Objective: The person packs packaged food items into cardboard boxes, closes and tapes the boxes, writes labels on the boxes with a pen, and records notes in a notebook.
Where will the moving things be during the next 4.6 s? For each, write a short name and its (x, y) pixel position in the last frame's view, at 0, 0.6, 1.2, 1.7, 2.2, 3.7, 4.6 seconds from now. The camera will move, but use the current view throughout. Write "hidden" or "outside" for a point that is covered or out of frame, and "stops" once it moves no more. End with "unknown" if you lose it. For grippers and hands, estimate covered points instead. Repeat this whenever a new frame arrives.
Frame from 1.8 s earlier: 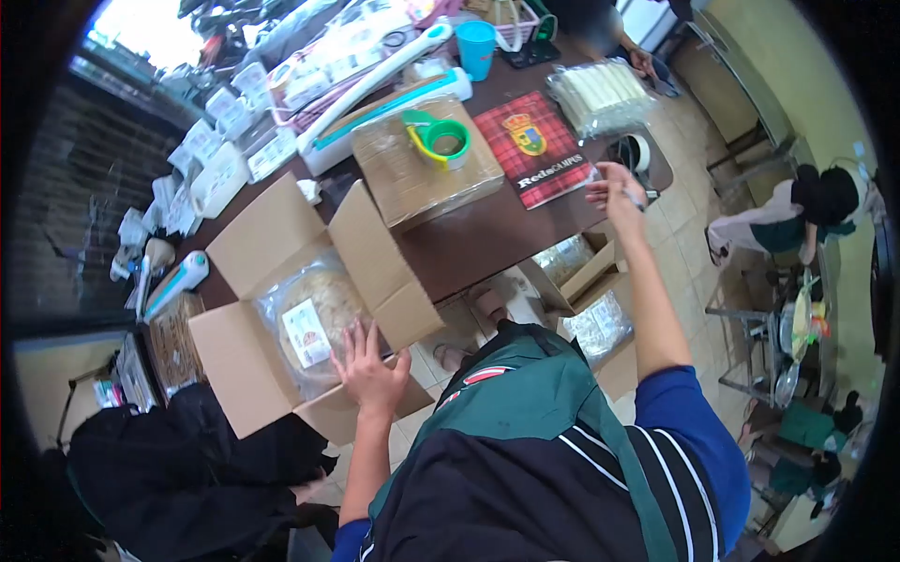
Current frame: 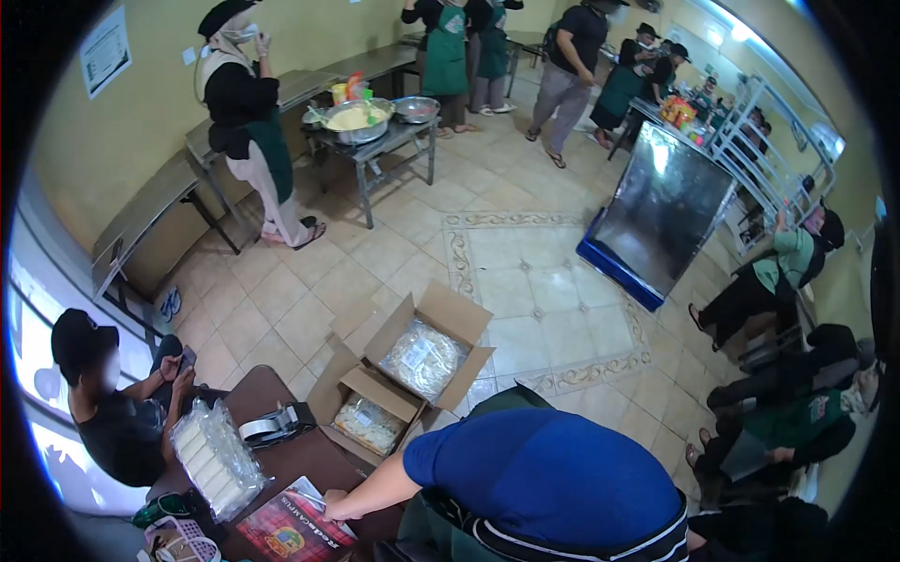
ballpoint pen: hidden hidden (325, 523) (341, 485) (346, 496) (322, 444) (290, 489)
notebook with red plaid cover: hidden (293, 525) (327, 549) (338, 537) (340, 529) (338, 510) (321, 469)

